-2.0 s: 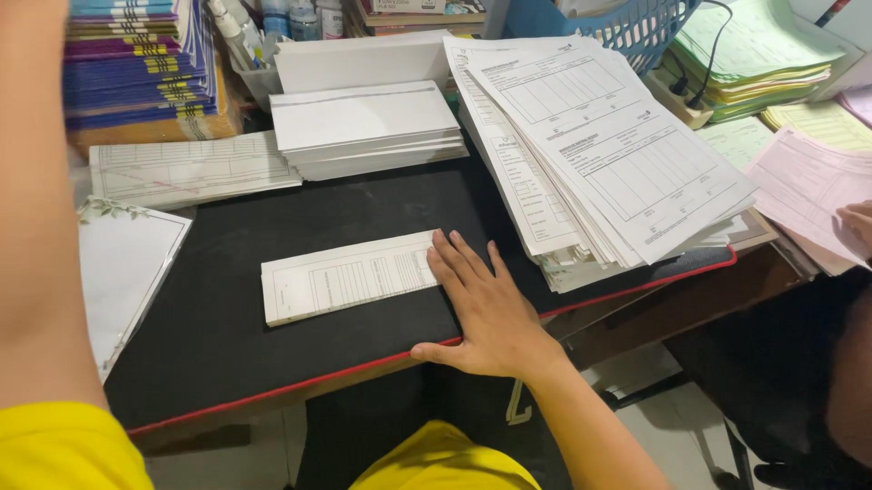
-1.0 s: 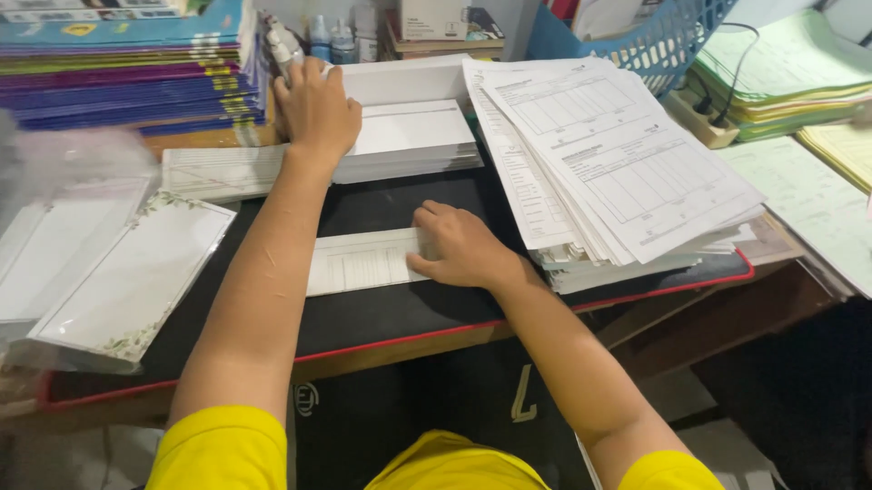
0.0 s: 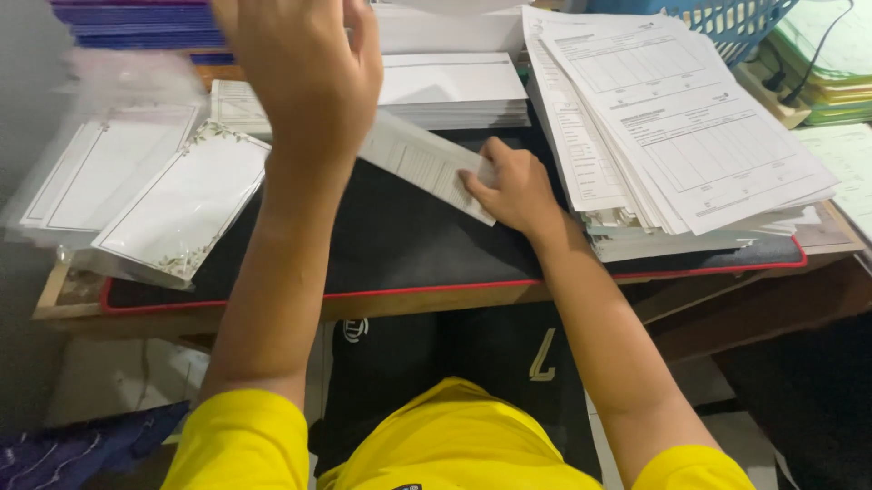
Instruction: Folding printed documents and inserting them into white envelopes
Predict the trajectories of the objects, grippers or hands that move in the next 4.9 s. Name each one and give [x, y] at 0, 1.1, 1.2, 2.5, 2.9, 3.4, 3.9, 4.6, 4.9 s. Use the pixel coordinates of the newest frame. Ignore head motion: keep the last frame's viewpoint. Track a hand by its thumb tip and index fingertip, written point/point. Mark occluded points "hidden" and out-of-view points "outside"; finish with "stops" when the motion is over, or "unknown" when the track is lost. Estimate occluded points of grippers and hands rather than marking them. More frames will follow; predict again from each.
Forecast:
folded printed document: [425, 163] [402, 150] [400, 123] [390, 28] [435, 33] [393, 102] [415, 107] [408, 139] [412, 134]
white envelope: hidden [346, 210] [344, 198] [339, 195] [363, 208] [376, 212] [376, 215] [393, 204] [393, 202]
right hand: [460, 182]/[481, 167] [460, 178]/[464, 168] [464, 158]/[475, 159] [448, 88]/[463, 93] [457, 85]/[455, 62] [434, 132]/[436, 116] [451, 154]/[431, 120] [430, 157]/[454, 159] [428, 134]/[433, 133]

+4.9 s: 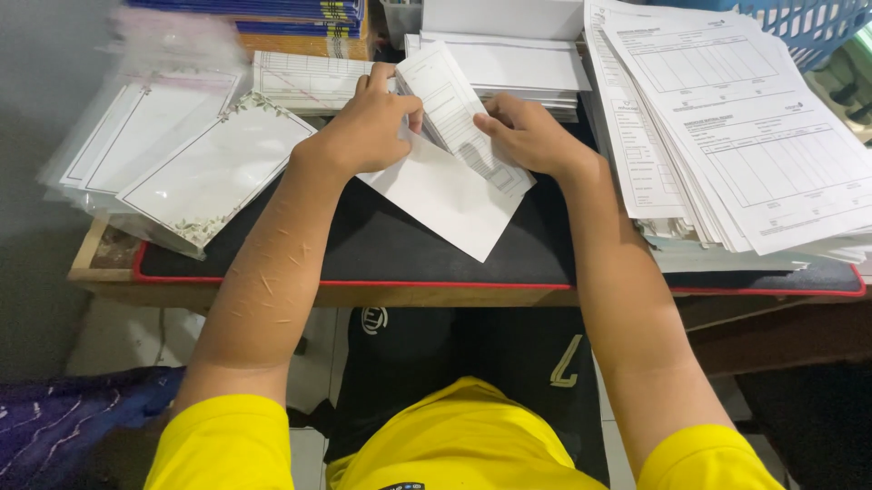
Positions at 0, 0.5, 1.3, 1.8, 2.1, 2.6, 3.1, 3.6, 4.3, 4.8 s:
folded printed document: [461, 118] [477, 124] [482, 148] [483, 146] [511, 107] [490, 105] hidden hidden hidden hidden
white envelope: [436, 188] [445, 192] [444, 192] [445, 173] [459, 106] [448, 90] [446, 78] [441, 78] [449, 84] [451, 89]
left hand: [396, 140]/[412, 138] [418, 140]/[417, 139] [439, 142]/[438, 141] [424, 78]/[410, 38] [433, 67]/[421, 52] [414, 57]/[414, 42] [403, 49]/[403, 25] [403, 47]/[398, 13] [439, 69]/[421, 35] [437, 80]/[410, 51]
right hand: [477, 120]/[481, 120] [478, 117]/[489, 104] [458, 126]/[456, 123] [461, 112]/[466, 110] [500, 70]/[519, 86] [484, 90]/[495, 113] [473, 124]/[476, 126] [474, 151]/[470, 153] [472, 119]/[471, 119] [482, 92]/[506, 89]

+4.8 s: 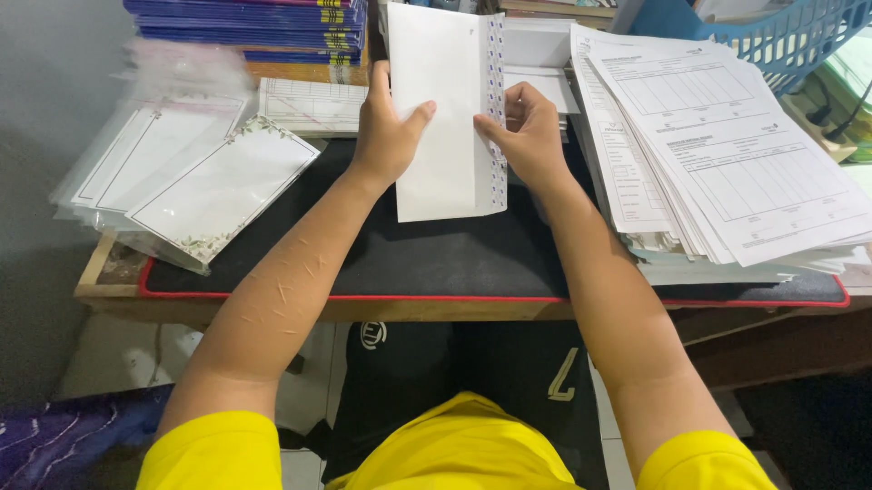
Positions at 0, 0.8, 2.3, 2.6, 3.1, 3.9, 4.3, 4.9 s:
white envelope: [447, 113] [441, 110] [460, 193] [461, 195] [458, 191] [466, 192] [471, 193] [459, 194]
left hand: [433, 105]/[408, 78] [430, 104]/[387, 64] [477, 214]/[449, 163] [462, 222]/[453, 168] [465, 221]/[435, 165] [467, 197]/[461, 156] [466, 196]/[453, 160] [432, 178]/[414, 160]
right hand: [476, 115]/[499, 112] [479, 121]/[486, 113] [468, 183]/[468, 162] [443, 203]/[461, 169] [477, 188]/[518, 172] [433, 234]/[457, 168] [479, 209]/[504, 172] [472, 228]/[486, 183]

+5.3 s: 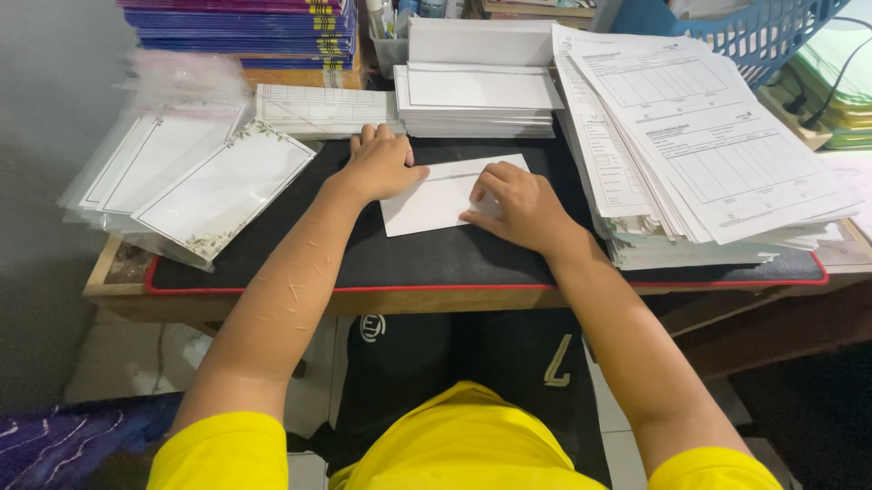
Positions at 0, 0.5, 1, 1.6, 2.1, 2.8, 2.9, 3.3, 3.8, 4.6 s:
white envelope: [452, 195] [453, 185] [441, 86] [475, 82] [468, 87] stops
left hand: [428, 176]/[409, 165] [428, 169]/[433, 163] [379, 75]/[385, 59] [394, 90]/[364, 43] [418, 116]/[401, 75] [417, 123]/[403, 82] [417, 122]/[401, 80] [420, 110]/[389, 69] [424, 111]/[394, 73] [424, 121]/[396, 77]
right hand: [463, 216]/[480, 201] [456, 218]/[480, 198] [478, 106]/[466, 113] [501, 107]/[478, 98] [452, 109]/[473, 70] [471, 98]/[463, 74] [459, 105]/[459, 80] [514, 81]/[538, 71] [534, 78]/[546, 79] [514, 81]/[540, 69]

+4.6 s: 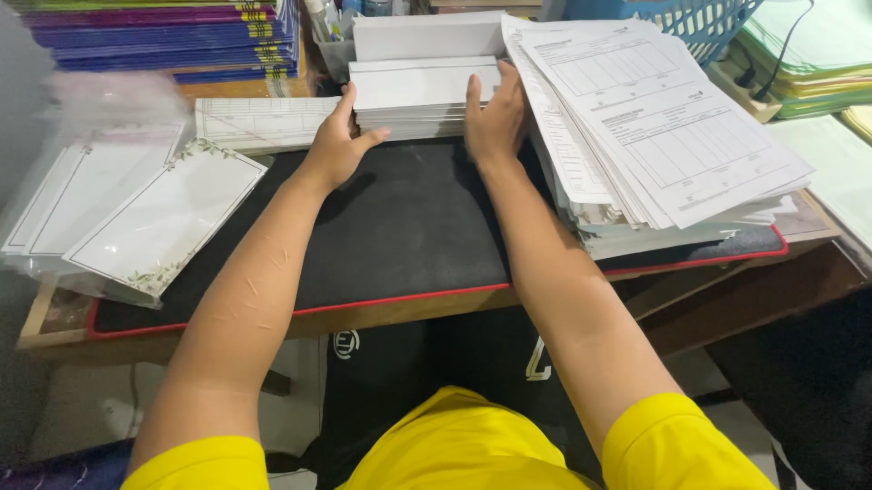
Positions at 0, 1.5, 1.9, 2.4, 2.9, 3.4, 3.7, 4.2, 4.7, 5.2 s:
white envelope: [425, 82] [491, 101] [491, 101] [491, 101] [491, 101] [491, 101] [491, 101] [491, 101] hidden hidden
printed warehouse request form: [658, 116] [651, 116] [644, 121] [508, 156] [433, 194] [406, 196] [410, 193] [405, 179] [405, 160] [404, 161]
left hand: [384, 126]/[351, 83] [360, 120]/[350, 104] [378, 116]/[372, 108] [457, 59]/[461, 60] [376, 243]/[383, 244] [357, 259]/[361, 225] [335, 239]/[335, 193] [321, 274]/[314, 256] [464, 277]/[440, 223] [454, 255]/[423, 211]
right hand: [473, 78]/[499, 63] [688, 196]/[706, 173] [694, 184]/[685, 192] [459, 259]/[470, 234] [524, 276]/[619, 253] [481, 314]/[476, 299] [486, 293]/[482, 294] [461, 265]/[474, 268] [485, 195]/[483, 201] [516, 180]/[501, 183]

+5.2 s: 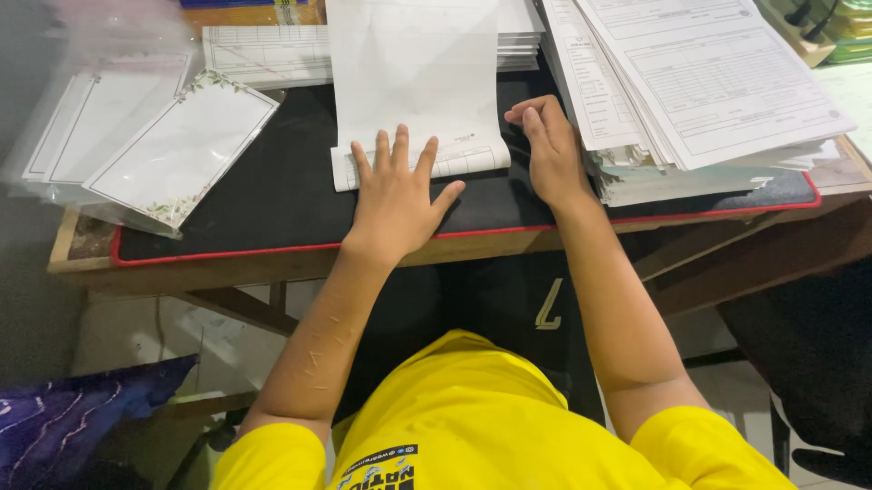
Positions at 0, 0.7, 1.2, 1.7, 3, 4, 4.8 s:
printed warehouse request form: [416, 88] [417, 92] [415, 91] [414, 91] [417, 88] [415, 90] [472, 153]
left hand: [464, 186]/[434, 142] [459, 191]/[431, 152] [456, 188]/[425, 149] [450, 185]/[404, 143] [407, 211]/[370, 165] [364, 188]/[374, 164] [347, 75]/[325, 43]
right hand: [532, 108]/[516, 113] [456, 226]/[465, 169] [454, 225]/[465, 171] [453, 229]/[470, 171] [479, 223]/[507, 168] [502, 188]/[500, 178] [633, 94]/[648, 112]

